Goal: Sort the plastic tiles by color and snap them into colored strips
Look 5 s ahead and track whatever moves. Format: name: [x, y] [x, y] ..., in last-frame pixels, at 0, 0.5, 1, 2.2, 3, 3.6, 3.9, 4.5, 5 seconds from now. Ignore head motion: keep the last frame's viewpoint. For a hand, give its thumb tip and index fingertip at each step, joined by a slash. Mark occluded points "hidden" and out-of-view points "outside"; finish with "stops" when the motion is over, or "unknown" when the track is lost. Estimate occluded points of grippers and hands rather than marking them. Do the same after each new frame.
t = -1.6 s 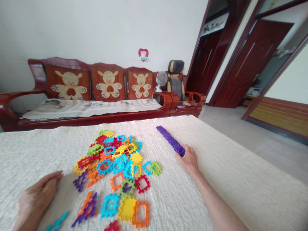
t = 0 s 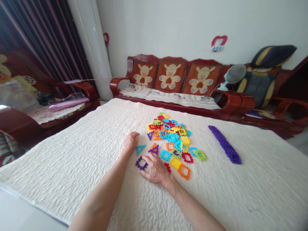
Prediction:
purple square tile: [141, 164] [206, 156] [220, 166] [236, 161] [237, 162] [237, 162] [237, 162] [237, 162] hidden
purple triangle tile: [155, 150] [155, 150] [155, 150] [155, 150] [155, 150] [156, 151] [170, 152] [214, 167] [229, 163]
right hand: [142, 171]/[142, 160] [204, 160]/[208, 152] [224, 172]/[220, 158] [233, 159]/[239, 158] [207, 150]/[205, 147] [157, 153]/[154, 148] [173, 152]/[168, 151] [216, 174]/[216, 160] [223, 166]/[230, 158]

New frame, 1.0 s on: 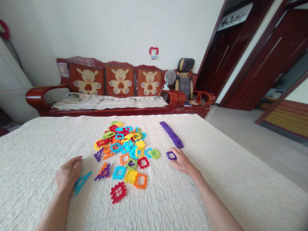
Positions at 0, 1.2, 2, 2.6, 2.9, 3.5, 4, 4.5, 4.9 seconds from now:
purple square tile: [171, 155] [180, 146] [179, 147] [179, 147] [179, 147] [179, 147] hidden hidden hidden
purple triangle tile: [104, 173] [104, 173] [104, 173] [104, 173] [121, 167] [165, 161] [174, 152] [181, 148] [181, 148]
left hand: [79, 162]/[80, 158] [79, 162]/[81, 159] [74, 161]/[79, 156] [69, 162]/[76, 156] [71, 162]/[76, 156] stops
right hand: [174, 160]/[169, 149] [178, 145]/[182, 143] [156, 148]/[154, 145] [106, 176]/[101, 171] [124, 166]/[119, 166] [168, 167]/[166, 153] [172, 156]/[175, 146] [178, 149]/[182, 141] [178, 149]/[182, 141]

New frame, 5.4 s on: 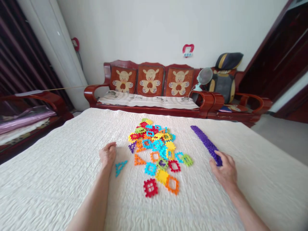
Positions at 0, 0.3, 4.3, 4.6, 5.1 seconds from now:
light blue triangle tile: [120, 167] [120, 167] [223, 164] stops
left hand: [112, 148]/[115, 144] [107, 147]/[109, 142] unknown
right hand: [211, 159]/[214, 151] [164, 161]/[160, 157] [217, 164]/[225, 157] [200, 158]/[199, 152] [135, 148]/[137, 141]

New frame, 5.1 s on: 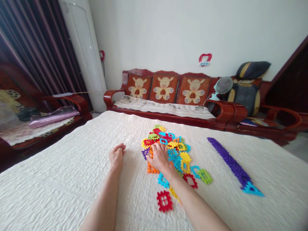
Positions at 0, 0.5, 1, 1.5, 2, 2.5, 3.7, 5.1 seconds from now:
purple triangle tile: [145, 153] [145, 152] [206, 191] [208, 193] [243, 189] [253, 194] [248, 189] [253, 192]
left hand: [122, 149]/[123, 145] [122, 149]/[124, 145] [125, 151]/[127, 147] [127, 160]/[129, 156] [127, 160]/[128, 156] [126, 159]/[128, 157] [126, 159]/[127, 156] [130, 148]/[133, 146]
right hand: [148, 155]/[150, 148] [146, 152]/[147, 150] [211, 197]/[208, 195] [205, 201]/[209, 189] [237, 193]/[246, 185] [249, 195]/[259, 189] [242, 186]/[254, 180] [164, 136]/[163, 132]

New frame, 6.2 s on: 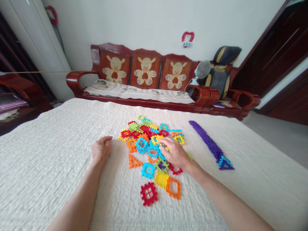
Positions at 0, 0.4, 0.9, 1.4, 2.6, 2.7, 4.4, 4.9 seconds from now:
light blue triangle tile: [223, 161] [223, 161] [223, 161] [223, 161] [223, 161] [223, 161] [227, 162] [223, 171]
purple triangle tile: [226, 165] [226, 165] [226, 165] [226, 165] [226, 165] [226, 165] hidden [223, 182]
purple triangle tile: [162, 166] [162, 166] [162, 164] [167, 141] [177, 141] [187, 142] [188, 145] [188, 145]
green square frame tile: [162, 166] [161, 188] stops
right hand: [160, 147]/[156, 143] [167, 172]/[164, 172] [167, 167]/[163, 162] [170, 144]/[168, 140] [181, 144]/[178, 140] [190, 144]/[186, 140] [221, 162]/[229, 160] [219, 173]/[218, 170]

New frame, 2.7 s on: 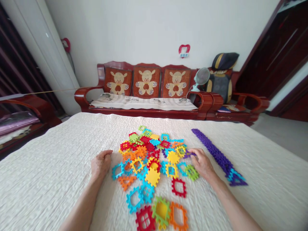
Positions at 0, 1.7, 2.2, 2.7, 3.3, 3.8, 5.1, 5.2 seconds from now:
purple triangle tile: hidden hidden hidden [230, 174] [208, 174] stops
light blue triangle tile: [234, 176] [238, 177] [233, 187] [199, 186] stops
purple triangle tile: [237, 180] hidden [235, 203] [206, 199] stops
purple square tile: [165, 153] [165, 153] [165, 153] [165, 153] [165, 153] [165, 153] [165, 151] [174, 152]
right hand: [193, 155]/[188, 151] [230, 177]/[240, 174] [229, 191]/[228, 187] [228, 175]/[233, 167] [202, 167]/[204, 160] [167, 157]/[168, 148] [171, 148]/[168, 145] [179, 147]/[175, 145]

